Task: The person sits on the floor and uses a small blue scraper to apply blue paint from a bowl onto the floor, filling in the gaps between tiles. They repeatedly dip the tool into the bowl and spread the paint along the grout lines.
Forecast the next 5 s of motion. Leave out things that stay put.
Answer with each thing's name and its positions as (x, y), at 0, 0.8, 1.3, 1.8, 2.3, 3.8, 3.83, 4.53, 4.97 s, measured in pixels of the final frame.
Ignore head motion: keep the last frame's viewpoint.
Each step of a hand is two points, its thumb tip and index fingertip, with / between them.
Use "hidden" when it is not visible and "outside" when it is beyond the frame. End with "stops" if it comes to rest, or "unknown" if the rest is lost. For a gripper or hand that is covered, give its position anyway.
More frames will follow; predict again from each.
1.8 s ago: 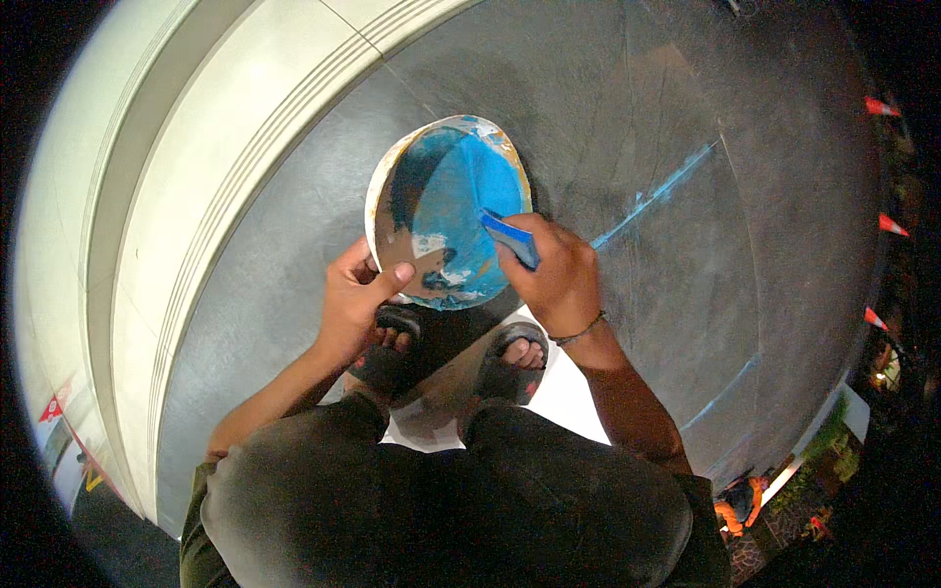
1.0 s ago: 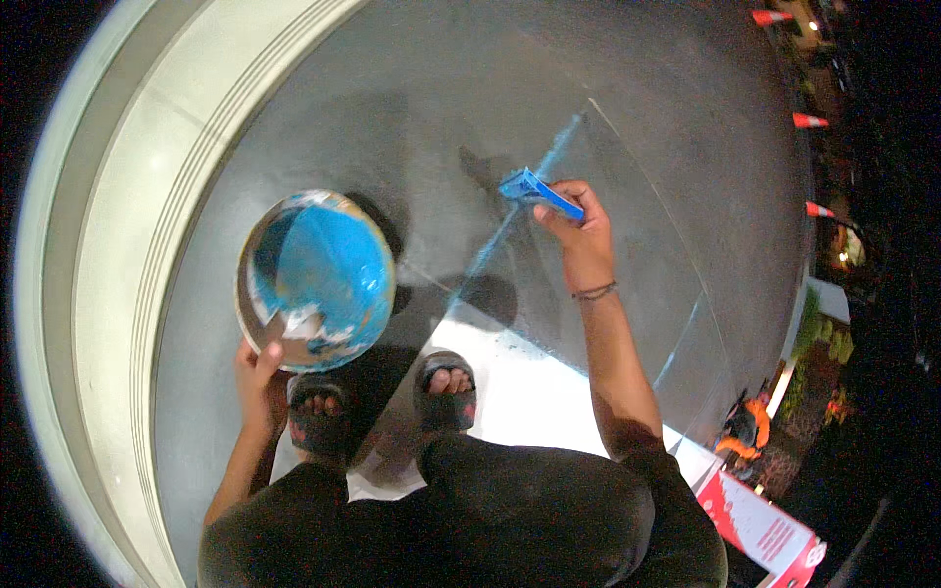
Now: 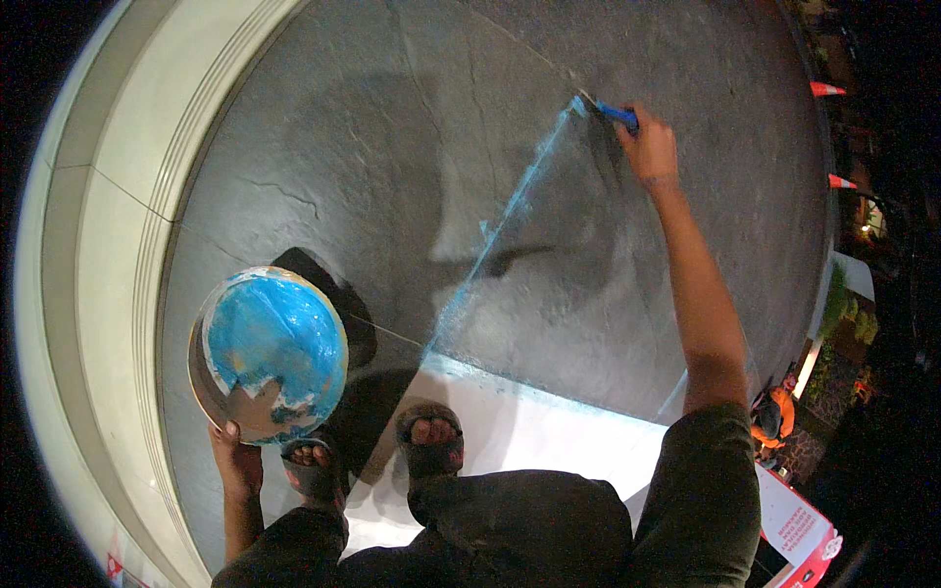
white bowl with blue paint: (268, 356) (272, 353) (217, 320) (226, 331) (306, 368) (312, 369) (313, 370) (313, 370) (305, 368)
small blue scraper: (610, 112) (596, 101) (593, 131) (547, 263) (504, 303) (442, 305) (437, 305) (442, 327) (424, 316)
left hand: (228, 424)/(225, 395) (227, 424)/(223, 389) (184, 400)/(195, 367) (203, 403)/(214, 374) (271, 425)/(286, 407) (277, 428)/(286, 402) (277, 428)/(285, 403) (278, 431)/(286, 408) (268, 429)/(281, 408)
right hand: (622, 130)/(628, 113) (590, 106)/(604, 89) (591, 132)/(595, 120) (556, 269)/(552, 250) (507, 309)/(507, 284) (449, 329)/(438, 295) (447, 331)/(434, 296) (453, 333)/(438, 305) (432, 335)/(422, 301)

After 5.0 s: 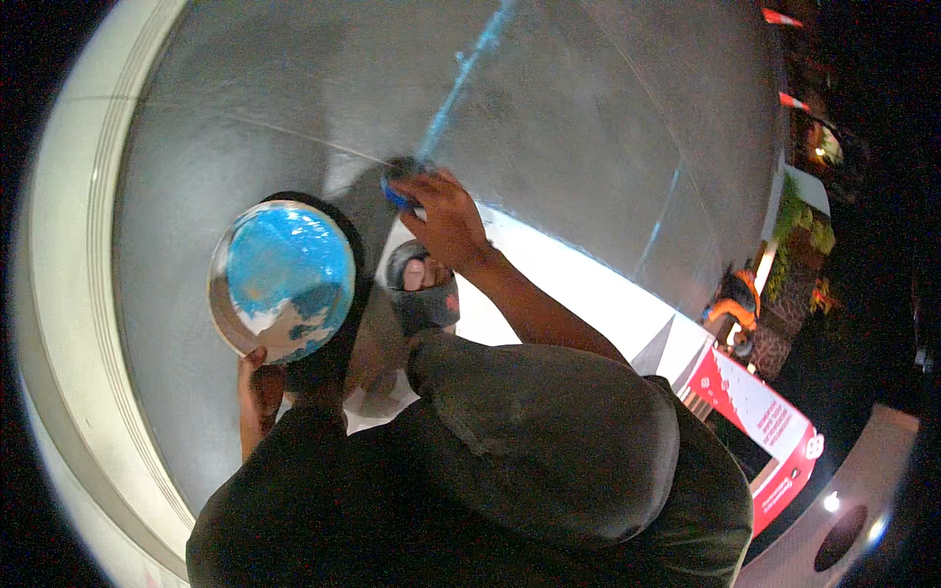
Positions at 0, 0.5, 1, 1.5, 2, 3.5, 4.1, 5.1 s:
white bowl with blue paint: (282, 282) (258, 280) (237, 262) (239, 255) (260, 260) (263, 277) (299, 313) (304, 318)
small blue scraper: (398, 193) (389, 174) (409, 202) (413, 201) (443, 179) (423, 205) (395, 226) (402, 237)
left hand: (257, 355)/(264, 333) (237, 350)/(258, 334) (220, 334)/(235, 307) (215, 334)/(225, 305) (239, 352)/(240, 318) (250, 351)/(255, 323) (276, 381)/(281, 357) (284, 380)/(286, 357)
right hand: (408, 211)/(396, 178) (388, 200)/(387, 170) (400, 226)/(405, 194) (405, 224)/(412, 190) (444, 195)/(442, 177) (421, 217)/(424, 196) (409, 252)/(387, 225) (419, 255)/(402, 228)

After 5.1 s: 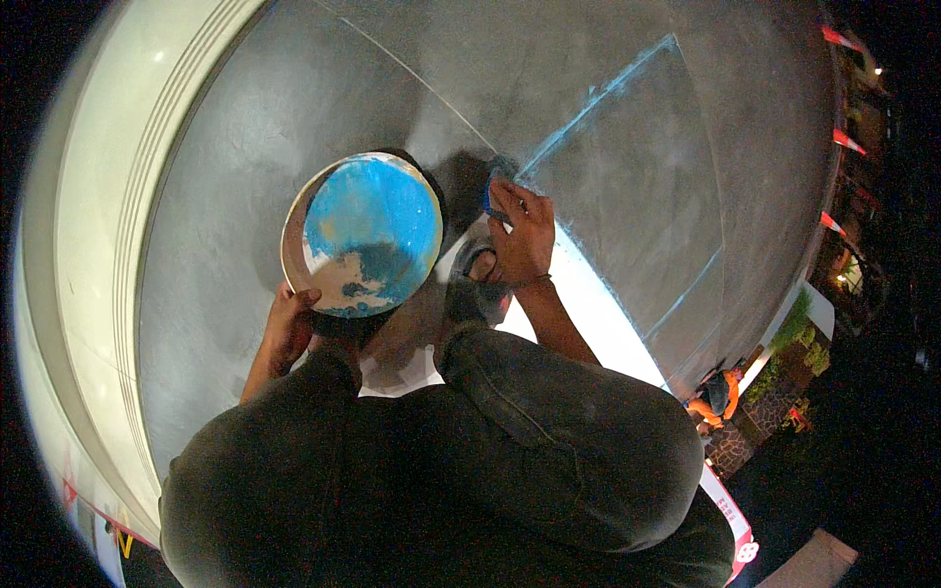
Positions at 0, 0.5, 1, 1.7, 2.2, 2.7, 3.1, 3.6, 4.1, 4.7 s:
white bowl with blue paint: (362, 235) (360, 233) (361, 232) (361, 230) (361, 232) (359, 230) (358, 231) (359, 230) (354, 225) (350, 217)
small blue scraper: (497, 193) (487, 154) (494, 173) (536, 144) (525, 181) (500, 103) (489, 147) (480, 153) (504, 146) (501, 175)
right hand: (504, 216)/(502, 183) (485, 166)/(499, 144) (501, 205)/(494, 170) (526, 158)/(528, 129) (520, 193)/(518, 167) (497, 125)/(502, 97) (509, 171)/(482, 150) (492, 166)/(484, 133) (534, 164)/(498, 146) (533, 192)/(496, 179)

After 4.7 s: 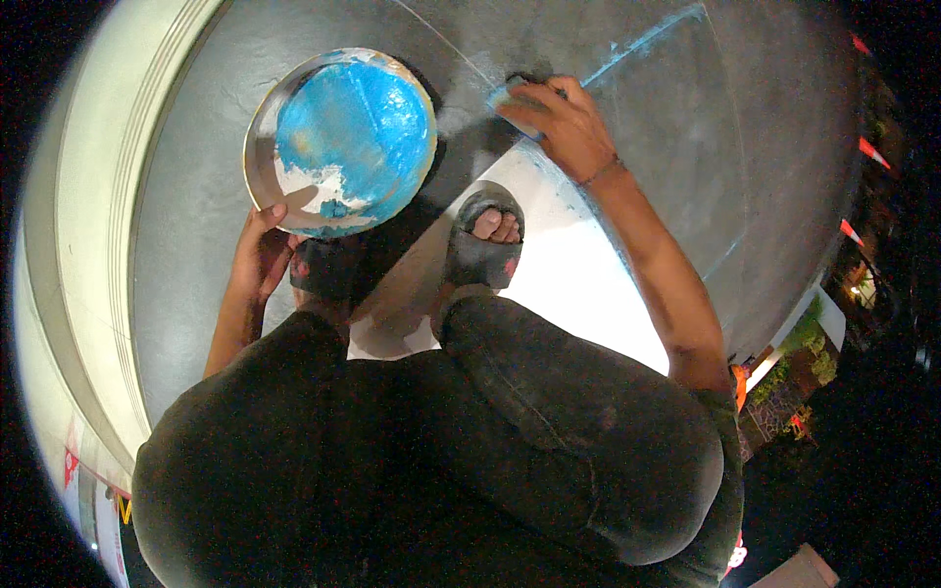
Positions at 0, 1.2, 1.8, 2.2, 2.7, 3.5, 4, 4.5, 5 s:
white bowl with blue paint: (340, 143) (346, 146) (353, 141) (362, 178) (381, 205) stops
small blue scraper: (515, 107) (416, 96) (420, 97) (471, 54) (487, 78) (477, 74) (410, 27) (482, 80) (468, 64)
left hand: (274, 207)/(294, 193) (315, 218)/(316, 181) (312, 200)/(318, 177) (309, 217)/(320, 209) (319, 241)/(340, 220) stops
right hand: (550, 130)/(508, 109) (403, 113)/(422, 94) (411, 122)/(417, 91) (499, 66)/(465, 38) (509, 84)/(477, 63) (504, 93)/(467, 69) (445, 33)/(405, 21) (511, 77)/(471, 59) (489, 74)/(460, 55)

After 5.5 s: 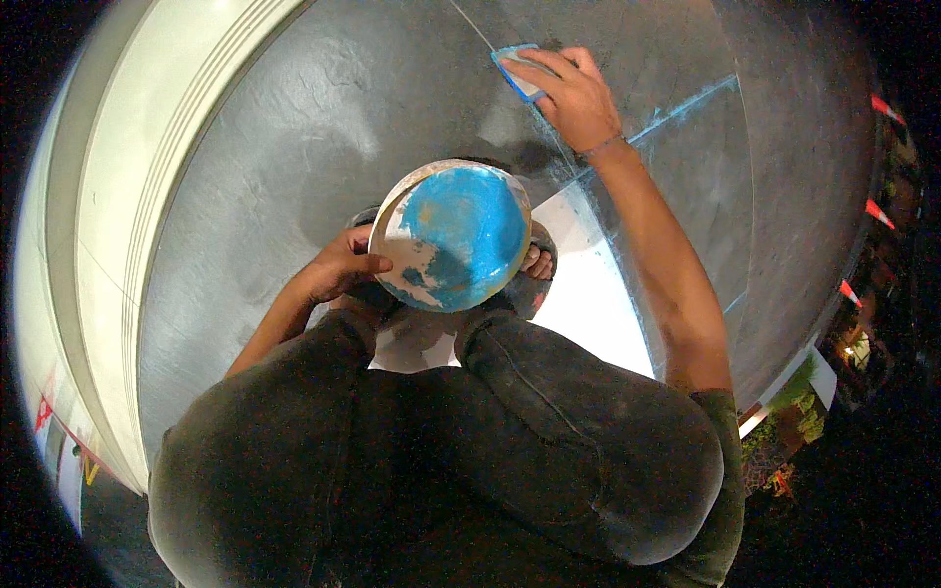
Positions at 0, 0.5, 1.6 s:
white bowl with blue paint: (450, 235) (454, 238) (454, 212)
small blue scraper: (519, 72) (557, 69) (610, 92)
right hand: (547, 100)/(515, 71) (547, 82)/(559, 65) (591, 92)/(618, 96)

